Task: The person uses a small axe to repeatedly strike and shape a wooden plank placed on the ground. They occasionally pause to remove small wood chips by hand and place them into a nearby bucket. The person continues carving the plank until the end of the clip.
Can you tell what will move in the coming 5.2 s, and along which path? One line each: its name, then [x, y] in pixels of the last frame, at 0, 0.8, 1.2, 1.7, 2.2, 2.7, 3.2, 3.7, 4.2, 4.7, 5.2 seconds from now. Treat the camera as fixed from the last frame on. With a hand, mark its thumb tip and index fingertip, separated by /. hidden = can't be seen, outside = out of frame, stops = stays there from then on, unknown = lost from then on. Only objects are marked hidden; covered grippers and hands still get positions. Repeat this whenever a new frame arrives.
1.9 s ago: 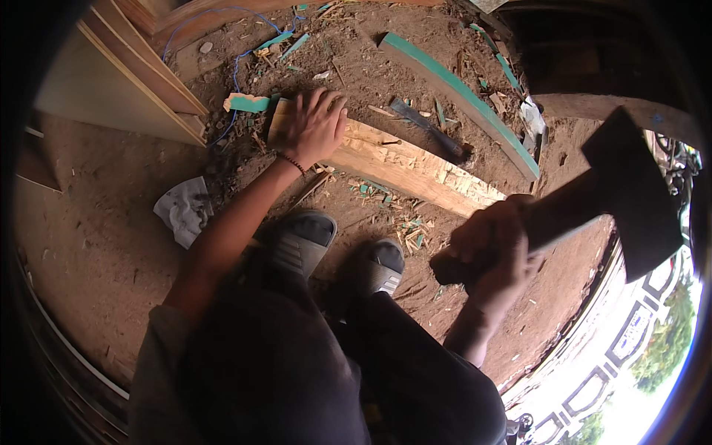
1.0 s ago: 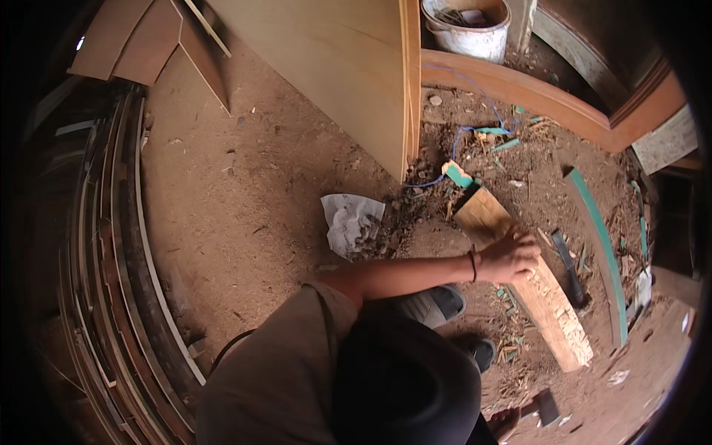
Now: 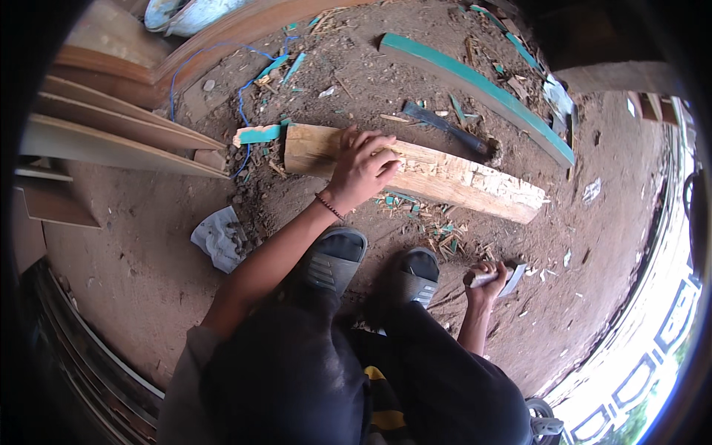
small axe: [501, 277] [497, 275] [498, 262] [489, 256] [483, 256] [496, 260] [493, 262] [490, 264] [493, 261] stops
small wood block: hidden [519, 88] [519, 88] [519, 88] [519, 88] [515, 90] [501, 60] [456, 92] [422, 158] [417, 156] [425, 155]
left hand: [396, 165]/[393, 160] [388, 157]/[384, 153] [381, 163]/[387, 154] [382, 161]/[380, 158] [396, 119]/[397, 116] [503, 87]/[509, 80] [490, 63]/[495, 53] [437, 102]/[444, 85] [416, 168]/[425, 151] [418, 162]/[420, 150] [420, 163]/[423, 149]
right hand: [501, 262]/[496, 271] [496, 261]/[491, 267] [480, 266]/[477, 269] [464, 264]/[455, 272] [454, 263]/[450, 270] [494, 263]/[484, 263] [488, 262]/[474, 263] [485, 263]/[469, 261] [492, 258]/[477, 256] stops

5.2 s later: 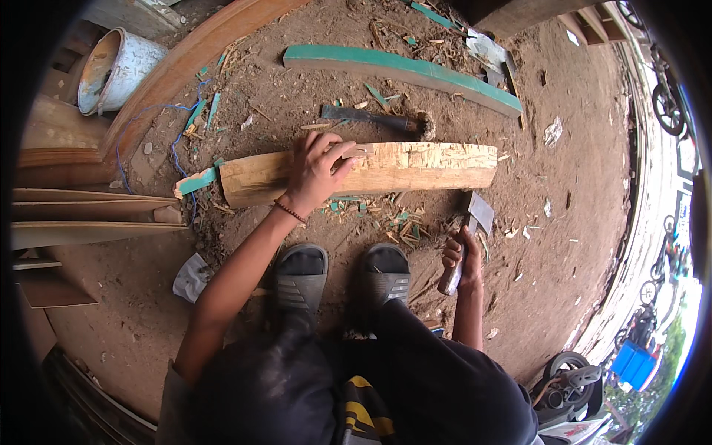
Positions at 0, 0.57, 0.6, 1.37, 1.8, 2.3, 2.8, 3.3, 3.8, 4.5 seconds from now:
small axe: [468, 231] [470, 231] [471, 230] [440, 78] [383, 49] [387, 52] [405, 48] [446, 113] [498, 234] [479, 241]
small wood block: [353, 152] [328, 107] [324, 99] [352, 54] [355, 56] [355, 57] [356, 57] [355, 56] [351, 54] [345, 60]
left hand: [354, 161]/[352, 146] [328, 119]/[323, 107] [323, 113]/[318, 101] [346, 59]/[343, 53] [344, 65]/[340, 56] [347, 66]/[340, 56] [348, 67]/[341, 58] [349, 63]/[345, 55] [344, 57]/[344, 50] [343, 75]/[341, 49]
right hand: [467, 227]/[453, 233] [467, 228]/[456, 234] [468, 228]/[458, 233] [425, 91]/[437, 101] [366, 52]/[385, 56] [370, 58]/[387, 66] [383, 55]/[398, 59] [437, 118]/[440, 129] [493, 231]/[489, 237] [456, 246]/[460, 249]

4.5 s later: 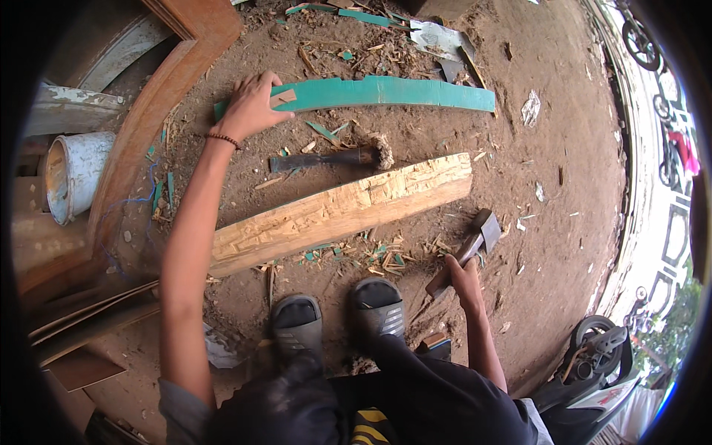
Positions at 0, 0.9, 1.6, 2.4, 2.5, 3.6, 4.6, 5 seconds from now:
long green-painted wood strip: [356, 92] [201, 76] [210, 79] stops
small wood block: [283, 98] [162, 137] [178, 113] stops
metal nail: hidden hidden hidden hidden hidden [302, 87] [303, 108] [304, 108]
left hand: [287, 113]/[277, 86] [178, 135]/[153, 128] [311, 104]/[314, 96] [394, 105]/[402, 101] [397, 106]/[404, 103] [306, 84]/[299, 69] [289, 119]/[284, 115] [287, 126]/[280, 123]
right hand: [447, 256]/[454, 257] [446, 250]/[454, 249] [346, 331]/[351, 323] [339, 339]/[342, 331] [339, 340]/[342, 332] [338, 330]/[342, 322] stops

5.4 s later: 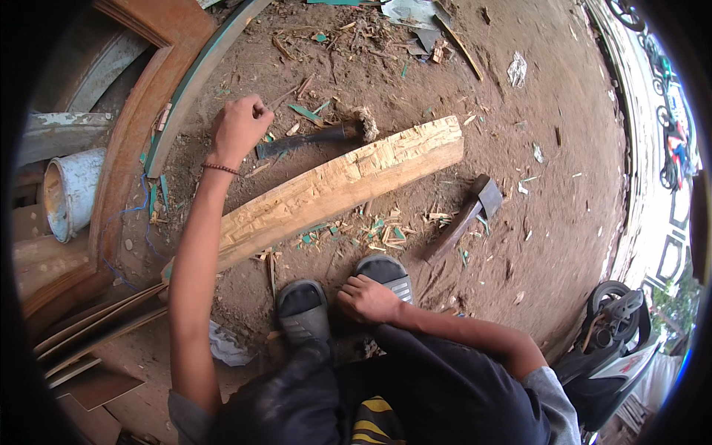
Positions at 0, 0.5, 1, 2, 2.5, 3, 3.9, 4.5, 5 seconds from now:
small axe: [468, 215] [468, 215] [470, 212] [480, 221] [463, 227] [351, 237] [201, 275] [184, 274] [175, 271]
metal nail: [283, 97] [268, 136] [354, 198] [429, 153] [291, 187] [163, 293] stops
left hand: [267, 111]/[260, 111] [270, 121]/[270, 105] [352, 157]/[355, 141] [416, 143]/[413, 137] [301, 154]/[304, 140] [201, 235]/[198, 228] [214, 226]/[205, 220] [214, 226]/[206, 219] [214, 224]/[211, 219]
right hand: [347, 309]/[347, 300] [366, 277]/[369, 268] [447, 222]/[460, 226] [468, 227]/[466, 225] [452, 244]/[452, 242] [363, 269]/[368, 250] [238, 292]/[249, 275] [218, 292]/[227, 272] [209, 288]/[222, 271]

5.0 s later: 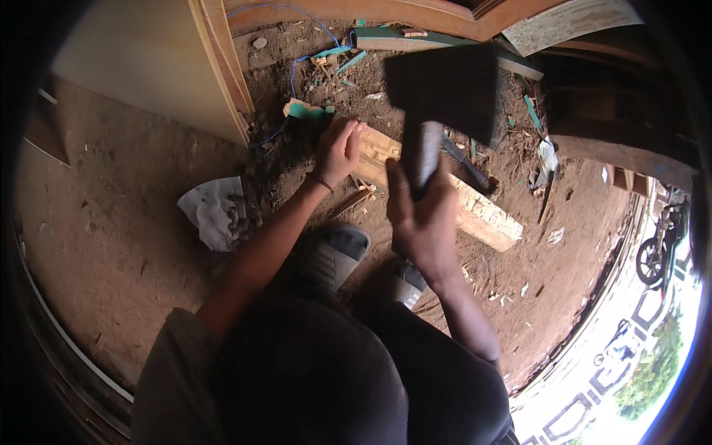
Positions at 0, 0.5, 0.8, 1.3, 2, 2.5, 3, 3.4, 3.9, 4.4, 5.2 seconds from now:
small axe: [425, 139] [403, 146] [466, 127] [428, 150] [469, 167] [465, 132] [458, 137] [537, 132] [559, 144] [444, 179] [413, 220]
thick hewn wooden plank: [428, 189] [428, 189] [428, 189] [428, 189] [430, 169] [434, 171] [434, 167] [437, 166] [435, 167] [444, 176] [449, 182]
metal nail: [363, 126] [356, 124] [352, 125] [352, 127] [392, 111] [392, 111] [392, 111] [392, 111] [392, 111] hidden hidden
left hand: [358, 127]/[361, 121] [362, 130]/[363, 126] [363, 132]/[364, 125] [367, 139]/[363, 120] [350, 154]/[361, 100] [375, 137]/[387, 94] [376, 136]/[382, 90] [376, 136]/[383, 89] [377, 137]/[384, 92] [377, 138]/[384, 92] [374, 146]/[389, 94]
right hand: [387, 171]/[404, 174] [381, 178]/[400, 178] [422, 159]/[429, 163] [404, 180]/[412, 187] [444, 185]/[446, 196] [433, 146]/[441, 157] [433, 143]/[439, 153] [471, 139]/[461, 161] [492, 145]/[476, 170] [429, 195]/[430, 208] [398, 235]/[401, 244]

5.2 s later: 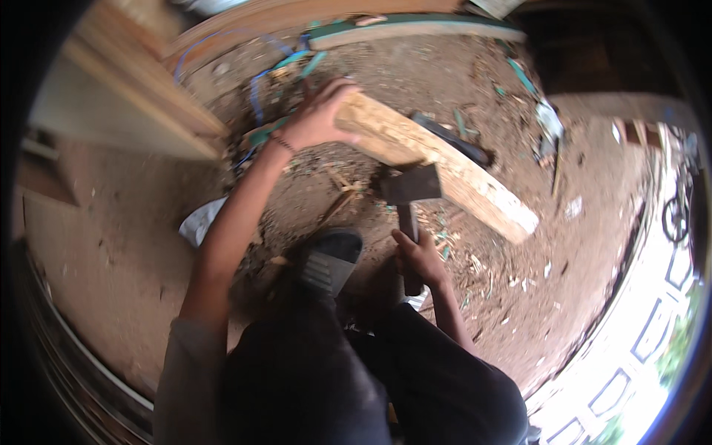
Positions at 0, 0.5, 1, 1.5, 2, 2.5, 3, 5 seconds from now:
small axe: [408, 214] [407, 234] [414, 244] stops
thick hewn wooden plank: [443, 167] [432, 179] [433, 194] stops
left hand: [355, 144]/[359, 88] [327, 161]/[332, 106] [374, 126]/[372, 105] [370, 126]/[369, 113] [371, 127]/[369, 115] [372, 128]/[370, 115] [373, 125]/[370, 114] outside
right hand: [394, 231]/[400, 240] [403, 276]/[411, 270] [528, 161]/[524, 156] [521, 136]/[523, 135] [477, 127]/[477, 134] [473, 123]/[475, 125] [480, 124]/[476, 124] [433, 233]/[432, 235]

